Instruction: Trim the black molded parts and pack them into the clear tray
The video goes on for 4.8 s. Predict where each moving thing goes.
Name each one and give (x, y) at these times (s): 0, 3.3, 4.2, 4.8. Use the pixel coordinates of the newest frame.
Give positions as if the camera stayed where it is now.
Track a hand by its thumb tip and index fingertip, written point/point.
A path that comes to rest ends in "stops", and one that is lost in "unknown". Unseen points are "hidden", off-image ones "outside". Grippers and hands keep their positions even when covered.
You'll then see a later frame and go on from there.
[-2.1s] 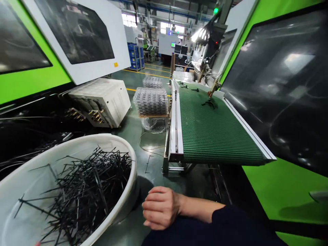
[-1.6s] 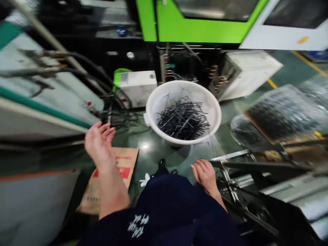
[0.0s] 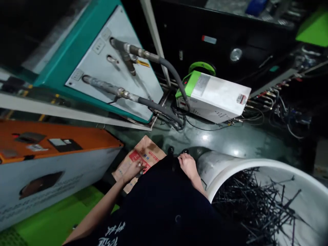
white cloth glove: hidden hidden (271, 153) (308, 167)
right hand: (178, 157)/(179, 158) (227, 166)/(233, 162) outside/(324, 175) outside

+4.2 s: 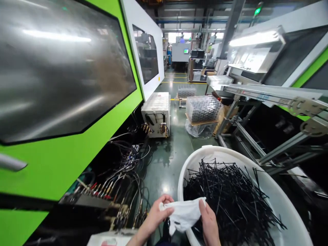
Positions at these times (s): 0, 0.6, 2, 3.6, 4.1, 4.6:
white cloth glove: (183, 214) (177, 160) (182, 108) (211, 125) (213, 128) (214, 129)
left hand: (176, 209)/(173, 205) (176, 155)/(174, 160) (182, 106)/(181, 108) (212, 122)/(211, 124) (214, 125)/(213, 127) unknown
right hand: (200, 201)/(193, 205) (175, 158)/(173, 159) (181, 106)/(182, 106) unknown

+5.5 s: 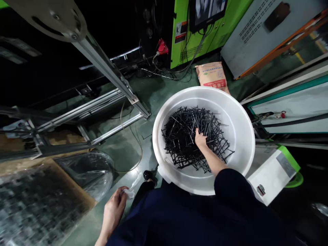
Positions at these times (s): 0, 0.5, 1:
white cloth glove: (131, 190) (132, 186) (113, 217)
left hand: (125, 192)/(128, 189) (124, 190)/(127, 188) (107, 217)/(113, 217)

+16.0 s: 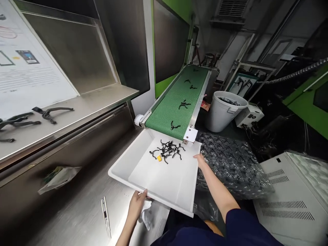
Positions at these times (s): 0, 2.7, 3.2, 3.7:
white cloth glove: hidden (207, 228) (201, 222) (213, 211)

